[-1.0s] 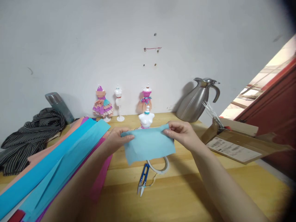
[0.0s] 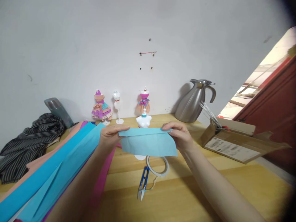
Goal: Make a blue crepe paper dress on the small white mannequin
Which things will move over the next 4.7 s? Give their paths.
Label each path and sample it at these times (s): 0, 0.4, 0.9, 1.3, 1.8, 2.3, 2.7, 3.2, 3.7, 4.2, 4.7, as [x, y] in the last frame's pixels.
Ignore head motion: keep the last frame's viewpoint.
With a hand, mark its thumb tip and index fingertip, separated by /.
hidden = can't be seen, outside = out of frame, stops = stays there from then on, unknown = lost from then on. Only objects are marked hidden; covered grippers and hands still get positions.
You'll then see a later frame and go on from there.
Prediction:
light blue crepe paper piece: [148, 142] [149, 138] [150, 136] [143, 128] [143, 132] [144, 133] [144, 134] [142, 135] [141, 139] [142, 130] [143, 130]
left hand: [128, 133]/[127, 128] [127, 130]/[128, 127] [127, 130]/[128, 128] [127, 126]/[126, 116] [124, 127]/[126, 124] [130, 128]/[131, 126] [131, 126]/[132, 124] [129, 126]/[131, 126] [128, 134]/[129, 134] [133, 134]/[130, 129] [132, 131]/[128, 132]
right hand: [166, 131]/[165, 130] [167, 125]/[165, 125] [166, 123]/[164, 122] [159, 121]/[156, 117] [161, 121]/[160, 119] [160, 123]/[160, 124] [160, 122]/[159, 123] [158, 122]/[158, 123] [162, 131]/[161, 130] [158, 130]/[156, 123] [154, 125]/[157, 127]

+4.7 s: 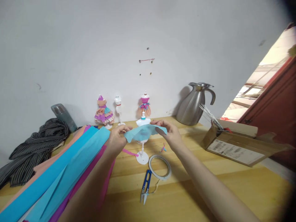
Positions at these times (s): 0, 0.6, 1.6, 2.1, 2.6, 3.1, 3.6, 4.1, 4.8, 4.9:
light blue crepe paper piece: [144, 133] [145, 134] [146, 137] [146, 138] [147, 146] [143, 158] [136, 167] [131, 165] [132, 178] [132, 183]
left hand: [134, 134]/[130, 135] [136, 134]/[131, 132] [141, 136]/[137, 134] [138, 138]/[135, 136] [133, 145]/[128, 148] [128, 156]/[120, 163] [126, 166]/[120, 174] [119, 161]/[122, 162] [127, 173]/[125, 173] [126, 175]/[124, 177]
right hand: [154, 128]/[157, 129] [153, 130]/[155, 128] [153, 133]/[152, 131] [156, 134]/[154, 132] [160, 143]/[164, 145] [162, 155]/[166, 164] [141, 165]/[151, 169] [143, 158]/[150, 164] [139, 171]/[138, 162] [141, 171]/[138, 161]

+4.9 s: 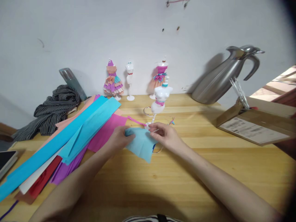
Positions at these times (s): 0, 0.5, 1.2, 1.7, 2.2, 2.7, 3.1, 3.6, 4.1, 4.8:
light blue crepe paper piece: [141, 142] [146, 132] [144, 130] [143, 139] [143, 137] [142, 136] [141, 134] [145, 140] [144, 135] [143, 136]
left hand: [136, 136]/[134, 138] [140, 131]/[140, 127] [136, 130]/[138, 128] [132, 128]/[137, 126] unknown
right hand: [149, 134]/[147, 127] [152, 129]/[154, 131] [153, 131]/[152, 131] [155, 128]/[153, 134] [150, 132]/[152, 131] [149, 131]/[148, 125] [148, 133]/[147, 124] [146, 138]/[148, 137] [149, 132]/[150, 134] [149, 131]/[152, 137]

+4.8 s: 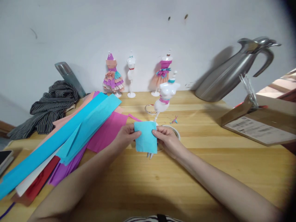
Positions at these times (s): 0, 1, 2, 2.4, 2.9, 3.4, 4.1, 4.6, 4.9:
light blue crepe paper piece: [146, 136] [147, 141] [146, 137] [148, 137] [144, 141] [135, 130] [148, 144] [149, 139] [150, 140]
blue thread snips: [150, 155] [150, 155] [150, 155] [150, 155] [150, 155] [155, 142] [166, 130] [171, 134] [173, 134]
left hand: [144, 133]/[145, 132] [149, 137]/[150, 137] [147, 138]/[143, 143] [147, 141]/[139, 146] [149, 138]/[147, 137] [140, 126]/[138, 126] [154, 140]/[150, 141] [153, 138]/[147, 143] [152, 140]/[145, 146]
right hand: [152, 131]/[154, 137] [149, 136]/[149, 137] [151, 139]/[149, 137] [146, 139]/[149, 141] [151, 136]/[151, 137] [159, 141]/[158, 145] [150, 136]/[164, 139] [152, 135]/[153, 137] [153, 135]/[154, 137]

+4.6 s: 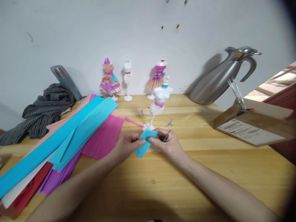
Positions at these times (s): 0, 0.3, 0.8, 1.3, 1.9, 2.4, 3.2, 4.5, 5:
light blue crepe paper piece: [145, 142] [146, 144] [144, 144] [143, 136] [137, 139] [144, 153] [141, 149] stops
blue thread snips: [165, 137] [167, 137] [167, 132] [164, 133] [157, 136] [158, 136] [154, 133] [150, 139] [149, 140]
left hand: [148, 141]/[143, 147] [148, 143]/[141, 149] [145, 145]/[137, 150] [142, 140]/[141, 131] [143, 136]/[143, 136] [152, 152]/[149, 154] [146, 142]/[143, 150] [146, 145]/[137, 153] [146, 145]/[136, 153]
right hand: [147, 138]/[148, 140] [148, 139]/[149, 140] [150, 137]/[150, 133] [149, 135]/[154, 140] [145, 139]/[147, 136] [143, 144]/[151, 146] [156, 136]/[151, 136] [151, 141]/[163, 149] [150, 142]/[157, 152]

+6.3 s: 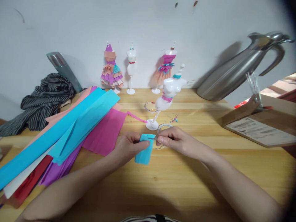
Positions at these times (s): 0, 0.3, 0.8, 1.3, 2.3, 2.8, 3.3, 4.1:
light blue crepe paper piece: [145, 149] [145, 150] [146, 152] [147, 155] [148, 157] [148, 157] [146, 149] [139, 134]
blue thread snips: [155, 139] [156, 139] [156, 139] [153, 142] [151, 143] [150, 144] [155, 137] [164, 126]
left hand: [151, 143]/[143, 150] [151, 143]/[144, 152] [153, 145]/[149, 152] [154, 148]/[149, 154] [154, 149]/[151, 155] [154, 150]/[153, 154] [148, 138]/[147, 143] [138, 123]/[139, 125]
right hand: [155, 139]/[161, 149] [155, 140]/[163, 150] [156, 139]/[161, 149] [154, 142]/[166, 151] [151, 144]/[167, 150] [150, 146]/[168, 149] unknown

